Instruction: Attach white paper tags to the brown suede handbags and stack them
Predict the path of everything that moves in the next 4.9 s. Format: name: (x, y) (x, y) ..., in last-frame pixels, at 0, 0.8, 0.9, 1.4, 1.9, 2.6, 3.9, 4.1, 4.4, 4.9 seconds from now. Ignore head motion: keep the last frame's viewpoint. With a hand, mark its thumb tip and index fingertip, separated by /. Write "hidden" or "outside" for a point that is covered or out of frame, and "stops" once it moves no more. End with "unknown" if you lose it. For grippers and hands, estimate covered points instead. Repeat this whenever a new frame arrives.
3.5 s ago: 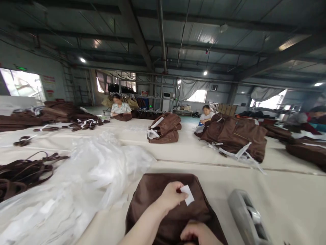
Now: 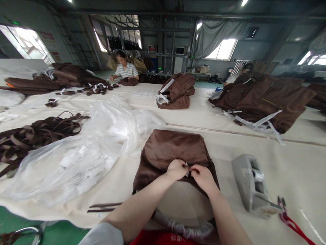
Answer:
left hand: (187, 168)/(187, 173) (187, 167)/(189, 172) (185, 166)/(187, 170) (186, 167)/(188, 168) (184, 166)/(188, 166) (188, 171)/(192, 168) (183, 169)/(184, 171) stops
right hand: (194, 171)/(190, 172) (190, 169)/(189, 171) (190, 168)/(189, 170) (191, 165)/(189, 167) (187, 166)/(189, 171) (192, 164)/(192, 170) (276, 201)/(271, 201) (284, 210)/(279, 209) (280, 220)/(278, 221) (280, 215)/(280, 212)

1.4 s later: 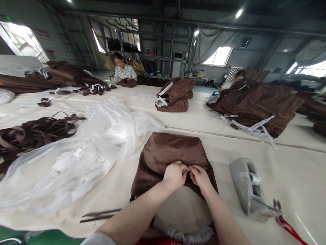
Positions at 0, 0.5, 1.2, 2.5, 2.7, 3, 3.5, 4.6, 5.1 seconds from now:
piece of clear tape: hidden hidden hidden hidden (270, 210) (272, 215) (272, 213) (188, 176) (189, 174)
right hand: (190, 169)/(188, 171) (187, 170)/(188, 175) (191, 167)/(192, 174) (273, 205)/(268, 204) (281, 213)/(276, 212) (277, 224)/(275, 224) (277, 218)/(277, 215) (186, 177)/(185, 181) (188, 174)/(190, 179)

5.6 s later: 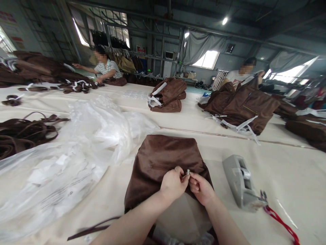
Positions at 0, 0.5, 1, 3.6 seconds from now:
brown suede handbag: (167, 162) (166, 162) (167, 161) (171, 150)
small white paper tag: (188, 172) (188, 174) (189, 181) hidden
left hand: (187, 175)/(184, 175) (185, 175)/(189, 176) (188, 179)/(191, 175) (122, 150)/(125, 148)
right hand: (190, 173)/(191, 178) (189, 173)/(191, 179) (187, 175)/(190, 181) (188, 182)/(187, 183)

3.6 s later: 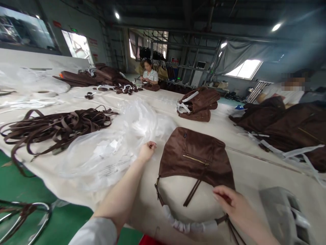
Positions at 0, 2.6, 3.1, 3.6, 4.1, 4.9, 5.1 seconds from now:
long white paper strip: hidden hidden hidden (167, 146) (227, 211) (201, 196) (202, 199)
long white paper strip: hidden hidden hidden hidden (245, 200) (230, 204) (230, 204)
left hand: (154, 146)/(156, 146) (138, 137)/(139, 135) (139, 138)/(136, 137) (170, 155)/(166, 159) (230, 229)/(218, 228) (208, 191)/(207, 193) (210, 197)/(209, 197)

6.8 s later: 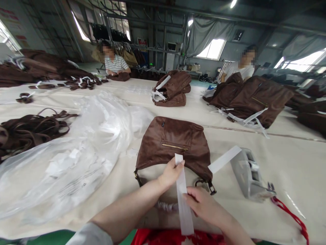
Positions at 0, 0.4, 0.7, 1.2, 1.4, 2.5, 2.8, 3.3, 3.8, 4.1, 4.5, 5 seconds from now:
brown suede handbag: (174, 143) (174, 143) (172, 143) (170, 141) (169, 141) (187, 136) (187, 137) (184, 140) (180, 140) stops
long white paper strip: (183, 194) (153, 182) (158, 174) (148, 182) (148, 182) (156, 182) (158, 183) (171, 175) (175, 172) (173, 171) (171, 175) hidden
left hand: (187, 161)/(184, 165) (176, 163)/(171, 166) (170, 154)/(171, 159) (172, 169)/(172, 174) (173, 170)/(172, 174) (176, 159)/(166, 169) (179, 157)/(170, 166) (185, 151)/(183, 157) (188, 149)/(186, 158) (186, 151)/(186, 156) (184, 152)/(182, 155) (183, 159)/(183, 152)
right hand: (183, 194)/(189, 205) (184, 171)/(184, 173) (172, 161)/(172, 166) (186, 151)/(182, 154) (182, 154)/(179, 157) (185, 154)/(183, 150) (186, 155)/(178, 148) (193, 146)/(188, 146) (189, 154)/(188, 161) (186, 153)/(185, 159) (186, 153)/(185, 157) (186, 149)/(185, 155)

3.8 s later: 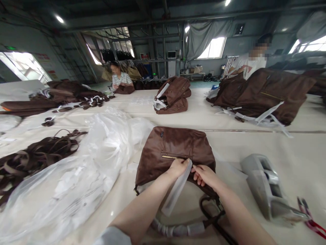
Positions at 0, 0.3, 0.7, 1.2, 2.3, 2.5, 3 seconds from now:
long white paper strip: (178, 186) (176, 185) (173, 190) hidden (162, 195) (164, 189) (162, 191)
piece of clear tape: hidden hidden hidden hidden hidden (286, 202) (301, 221)
left hand: (190, 159)/(189, 169) (188, 162)/(189, 167) (186, 163)/(185, 167) (186, 171)/(186, 163) (185, 164)/(186, 170) stops
right hand: (192, 165)/(192, 172) (189, 164)/(189, 170) (188, 164)/(188, 168) (187, 160)/(187, 166) (290, 197)/(285, 203) (294, 204)/(287, 204) (310, 231)/(303, 232)

